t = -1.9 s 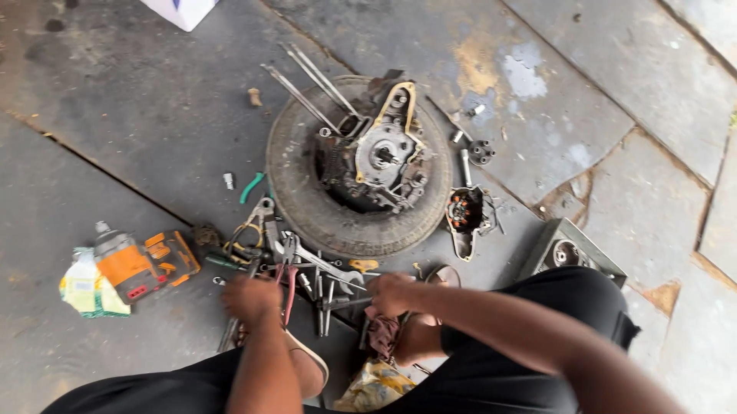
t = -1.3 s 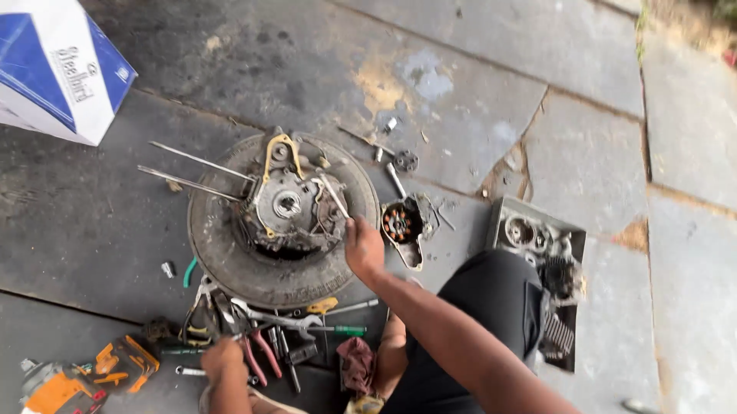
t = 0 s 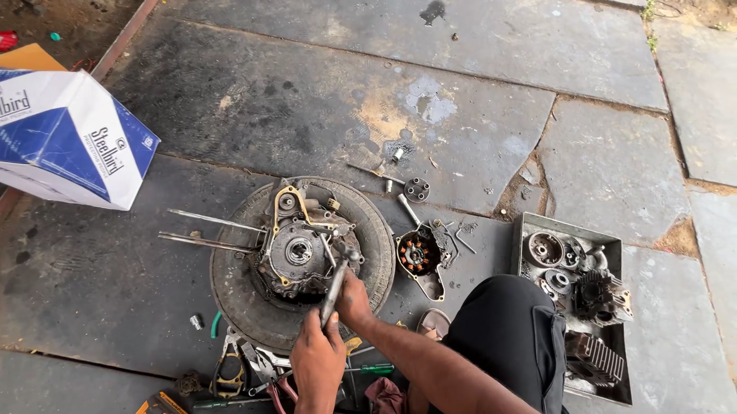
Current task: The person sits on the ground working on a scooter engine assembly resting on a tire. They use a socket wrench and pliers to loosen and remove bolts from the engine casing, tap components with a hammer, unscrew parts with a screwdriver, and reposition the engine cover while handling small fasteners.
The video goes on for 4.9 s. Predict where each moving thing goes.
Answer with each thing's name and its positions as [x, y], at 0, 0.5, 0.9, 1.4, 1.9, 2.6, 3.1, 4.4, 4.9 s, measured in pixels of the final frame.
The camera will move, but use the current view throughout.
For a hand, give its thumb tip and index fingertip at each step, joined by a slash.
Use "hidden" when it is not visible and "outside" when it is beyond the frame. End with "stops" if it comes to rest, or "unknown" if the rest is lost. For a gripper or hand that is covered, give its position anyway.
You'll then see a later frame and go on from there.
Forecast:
ball-peen hammer: [333, 294] [344, 288] [338, 290] [364, 321] [387, 313] [342, 295] [375, 332] [423, 339] [263, 306]
left hand: [334, 318]/[323, 318] [339, 309]/[329, 305] [336, 312]/[324, 309] [360, 318]/[349, 309] [378, 334]/[363, 329] [343, 318]/[333, 326] [373, 352]/[365, 330] [390, 333]/[371, 334] [289, 324]/[276, 333]
right hand: [339, 286]/[340, 283] [342, 273]/[341, 282] [338, 274]/[339, 281] [338, 272]/[339, 275] [337, 269]/[338, 271] [340, 272]/[340, 281] [336, 267]/[337, 271] [339, 271]/[340, 271] [345, 273]/[346, 278]

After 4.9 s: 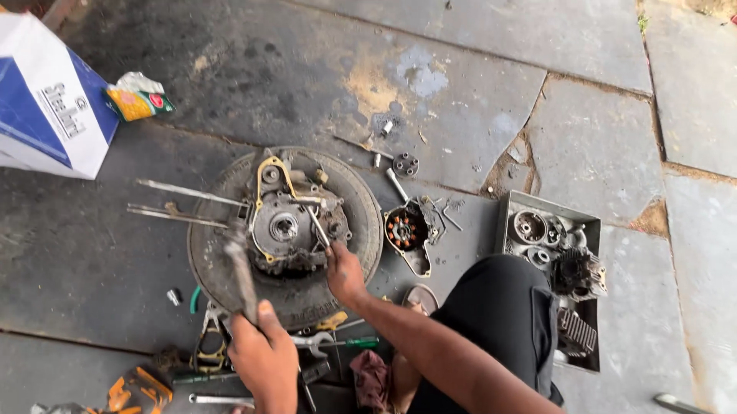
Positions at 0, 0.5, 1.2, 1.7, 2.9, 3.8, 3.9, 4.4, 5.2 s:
ball-peen hammer: [245, 285] [306, 280] [325, 312] [222, 385] [329, 268] [338, 284] [340, 281] [341, 285] [335, 276]
left hand: [273, 304]/[259, 313] [309, 304]/[300, 315] [317, 333]/[300, 328] [242, 382]/[237, 357] [324, 289]/[315, 300] [334, 304]/[321, 306] [334, 305]/[323, 307] [337, 304]/[325, 309] [331, 299]/[320, 306]
right hand: [331, 251]/[332, 256] [328, 249]/[328, 254] [334, 263]/[322, 248] [324, 252]/[326, 258] [324, 264]/[323, 261] [329, 252]/[327, 259] stops

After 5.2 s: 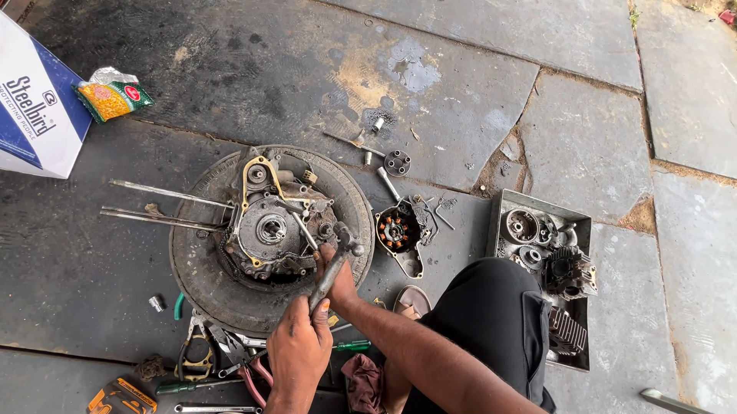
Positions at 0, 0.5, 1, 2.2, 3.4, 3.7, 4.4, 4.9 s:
ball-peen hammer: [328, 277] [310, 267] [312, 276] [347, 274] [339, 282] [329, 268] [370, 306] [320, 263]
left hand: [324, 302]/[313, 308] [312, 291]/[303, 298] [313, 296]/[300, 308] [332, 295]/[323, 304] [336, 301]/[321, 306] [322, 290]/[311, 301] [366, 328]/[347, 320] [321, 288]/[309, 298]

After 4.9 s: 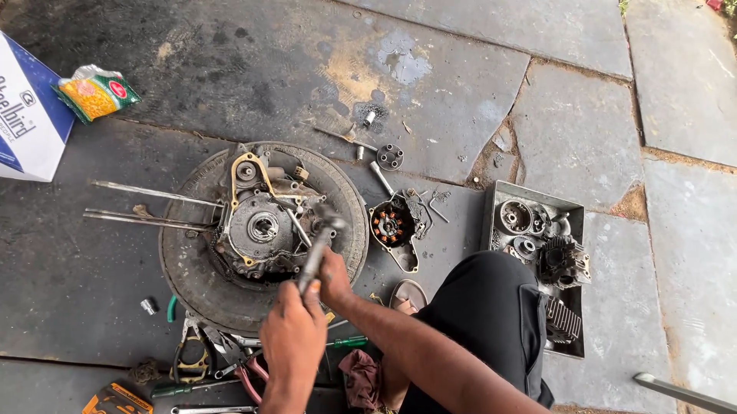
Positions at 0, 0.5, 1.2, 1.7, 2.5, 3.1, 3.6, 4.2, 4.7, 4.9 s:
ball-peen hammer: [312, 262] [384, 318] [314, 275] [292, 263] [331, 287] [321, 284] [262, 308] [7, 390] [9, 393] [0, 400]
T-handle socket wrench: [299, 229] [306, 222] [293, 230] [297, 225] [297, 231] [296, 230] [303, 230] [214, 372] outside outside
left hand: [313, 287]/[302, 298] [367, 328]/[345, 318] [311, 294]/[298, 302] [294, 278]/[280, 295] [329, 309]/[314, 313] [322, 305]/[313, 311] [268, 317]/[250, 315] [46, 398]/[73, 409] stops
right hand: [312, 254]/[308, 254] [312, 235]/[318, 243] [307, 253]/[309, 260] [312, 251]/[313, 257] [308, 249]/[312, 256] [313, 253]/[306, 263] [307, 248]/[307, 254] [257, 388]/[253, 378] [295, 368]/[296, 358] [332, 358]/[333, 335]

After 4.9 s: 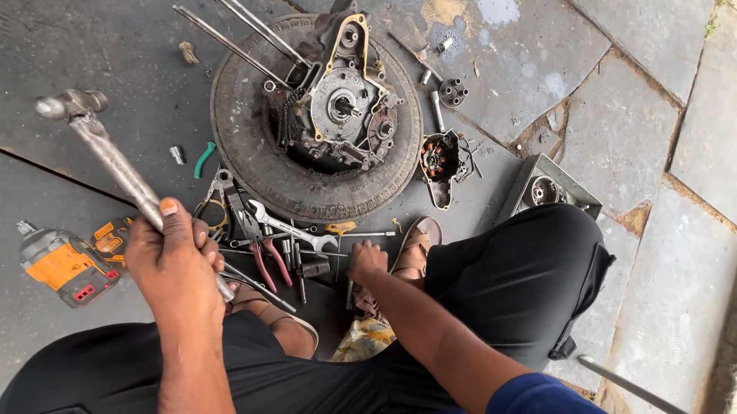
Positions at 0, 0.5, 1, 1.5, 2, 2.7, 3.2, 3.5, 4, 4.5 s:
ball-peen hammer: [129, 184] [139, 196] [151, 194] [180, 191] [181, 184] [185, 184] [283, 183] [478, 216] [467, 232] [414, 192]
green-handled screwdriver: [343, 255] [347, 268] [421, 168] [426, 131] [420, 123] [409, 120] [412, 125] [408, 126] [413, 128] [422, 139]
left hand: [170, 200]/[185, 222] [184, 205]/[196, 225] [187, 194]/[193, 209] [203, 192]/[206, 213] [206, 191]/[211, 212] [210, 193]/[211, 213] [284, 215]/[274, 222] [458, 244]/[443, 229] [442, 238]/[431, 239] [401, 223]/[382, 230]
right hand: [352, 271]/[356, 251] [355, 293]/[357, 270] [428, 178]/[431, 165] [428, 138]/[436, 135] [424, 130]/[430, 128] [412, 121]/[423, 126] [401, 120]/[397, 113] [400, 119]/[398, 112] [404, 123]/[402, 116] [421, 136]/[413, 126]

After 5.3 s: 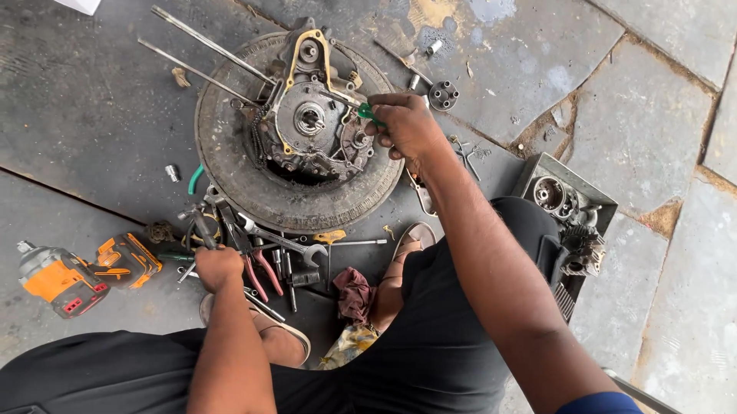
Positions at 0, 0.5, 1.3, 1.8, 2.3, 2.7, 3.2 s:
ball-peen hammer: [208, 239] [240, 248] stops
green-handled screwdriver: [364, 112] [355, 103] [363, 109] [369, 113] [373, 110] [377, 114] [383, 125]
pink-handled pliers: [253, 259] [253, 259] [273, 255] [295, 161] [309, 82] [305, 53] [313, 28]
left hand: [224, 249]/[217, 253] [268, 253]/[259, 248] [290, 269]/[287, 282] [305, 231]/[315, 207] [315, 159]/[327, 162] [304, 145]/[316, 157] [302, 127]/[303, 142]
right hand: [379, 110]/[367, 101] [364, 98]/[363, 97] [373, 111]/[376, 107] [376, 117]/[380, 111] [379, 115]/[381, 110] [382, 115]/[382, 112] [384, 127]/[387, 127]

